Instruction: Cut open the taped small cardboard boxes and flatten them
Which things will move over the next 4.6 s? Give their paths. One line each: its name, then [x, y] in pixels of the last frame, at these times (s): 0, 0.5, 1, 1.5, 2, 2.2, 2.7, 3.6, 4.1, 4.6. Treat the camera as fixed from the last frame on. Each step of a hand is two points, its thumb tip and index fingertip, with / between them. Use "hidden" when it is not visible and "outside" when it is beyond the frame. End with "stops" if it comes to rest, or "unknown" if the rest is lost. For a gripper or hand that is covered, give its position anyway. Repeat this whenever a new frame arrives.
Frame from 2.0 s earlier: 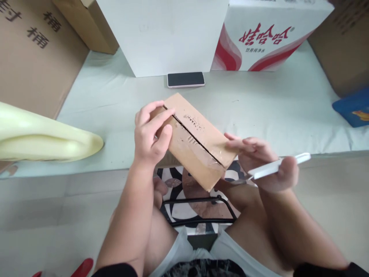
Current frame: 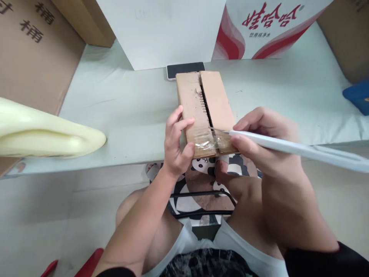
small brown cardboard box: [205, 114] [206, 115] [205, 114] [205, 115] [206, 115] [206, 114] [206, 114] [206, 114] [207, 114] [181, 105]
white utility knife: [291, 148] [294, 140] [293, 145] [294, 145] [298, 137] [300, 133] [300, 131] [300, 130] [306, 122] [292, 128]
left hand: [194, 147]/[196, 123] [207, 153]/[211, 141] [204, 152]/[212, 145] [204, 153]/[211, 146] [204, 153]/[212, 146] [204, 154]/[212, 147] [204, 154]/[212, 147] [205, 155]/[213, 147] [211, 155]/[210, 142] [157, 121]/[157, 107]
right hand: [226, 137]/[238, 138] [228, 126]/[233, 140] [223, 135]/[229, 141] [219, 138]/[224, 145] [225, 140]/[232, 146] [226, 142]/[233, 147] [228, 144]/[233, 149] [225, 146]/[232, 152] [237, 137]/[244, 144] [252, 107]/[266, 110]

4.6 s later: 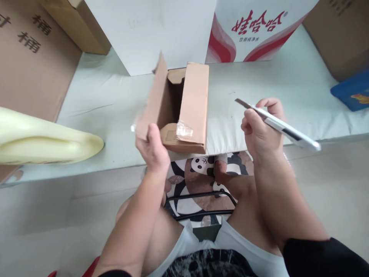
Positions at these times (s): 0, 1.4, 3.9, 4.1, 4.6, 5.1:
small brown cardboard box: [176, 108] [203, 159] [187, 145] [205, 85] outside [302, 34]
white utility knife: [280, 125] [275, 127] [269, 125] [300, 126] outside outside
right hand: [243, 107]/[256, 110] [239, 127]/[252, 120] [242, 120]/[237, 122] [276, 102]/[265, 109] [368, 88]/outside [363, 33]/[360, 32]

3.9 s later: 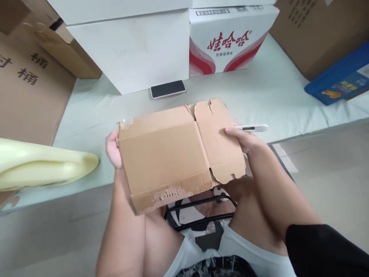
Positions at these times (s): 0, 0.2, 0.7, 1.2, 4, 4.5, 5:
small brown cardboard box: [180, 154] [190, 97] [337, 51] [267, 47] stops
small brown cardboard box with torn seam: hidden hidden hidden hidden [173, 127] [168, 112] [175, 117]
white utility knife: [248, 128] [275, 126] [342, 108] [335, 38] [247, 141] [229, 117] [241, 124]
right hand: [223, 126]/[222, 127] [250, 108]/[244, 114] [328, 87]/[335, 95] [313, 44]/[310, 44] [232, 137]/[198, 127] [233, 108]/[210, 100] [241, 108]/[211, 123]

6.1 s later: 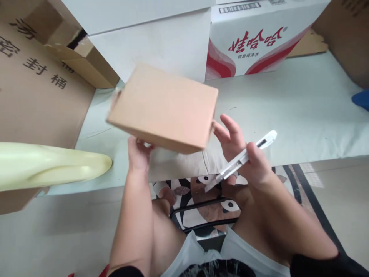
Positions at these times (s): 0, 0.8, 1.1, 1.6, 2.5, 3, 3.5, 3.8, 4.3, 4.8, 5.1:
small brown cardboard box with torn seam: [164, 108] [198, 133] [202, 134] [203, 133] [202, 134] [202, 134] [202, 134] [203, 134] [204, 133] [206, 129] [209, 131]
white utility knife: [242, 159] [273, 157] [274, 160] [272, 158] [267, 153] [268, 155] [266, 154] [267, 156] [274, 164] [276, 175] [277, 160]
left hand: [136, 129]/[152, 125] [189, 151]/[194, 137] [198, 159]/[196, 136] [198, 157]/[196, 137] [197, 156]/[196, 137] [197, 156]/[196, 137] [196, 157]/[196, 137] [196, 156]/[196, 137] [212, 177]/[198, 131] [214, 176]/[202, 131] [212, 174]/[202, 132]
right hand: [247, 144]/[214, 119] [277, 143]/[220, 149] [222, 149]/[225, 151] [217, 148]/[228, 155] [214, 148]/[226, 153] [216, 150]/[227, 154] [214, 150]/[223, 154] [217, 151]/[227, 155] [221, 151]/[231, 155] [214, 153]/[225, 158] [218, 152]/[229, 157]

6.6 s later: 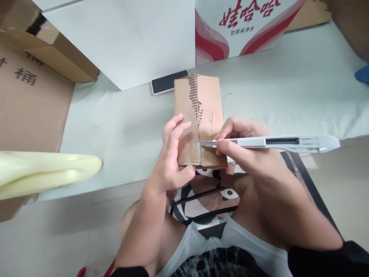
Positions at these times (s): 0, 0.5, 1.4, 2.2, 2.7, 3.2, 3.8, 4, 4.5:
small brown cardboard box with torn seam: [199, 122] [204, 124] [205, 125] stops
white utility knife: [271, 142] [284, 150] [283, 138] [283, 142] [284, 153] [285, 141] [283, 153] [284, 143] [283, 155]
right hand: [212, 144]/[222, 148] [218, 147]/[228, 153] [225, 143]/[233, 150] [221, 147]/[232, 155] [215, 158]/[228, 159] [222, 148]/[232, 155] [213, 162]/[225, 165] [221, 153]/[230, 160] [218, 166]/[225, 167]

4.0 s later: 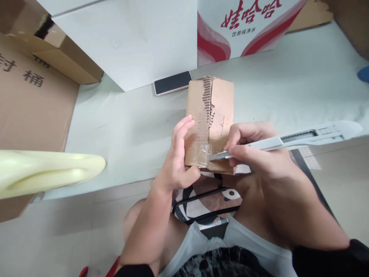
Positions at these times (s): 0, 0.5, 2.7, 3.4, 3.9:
small brown cardboard box with torn seam: [209, 125] [210, 125] [169, 118] [167, 118] [174, 114]
white utility knife: [285, 141] [284, 152] [289, 120] [236, 139] [228, 140]
left hand: [204, 167]/[195, 122] [206, 168]/[196, 122] [120, 129]/[129, 127] [123, 135]/[138, 121] [125, 132]/[136, 136]
right hand: [224, 152]/[232, 158] [220, 164]/[228, 165] [254, 95]/[249, 101] [211, 155]/[221, 124] [203, 135]/[226, 124]

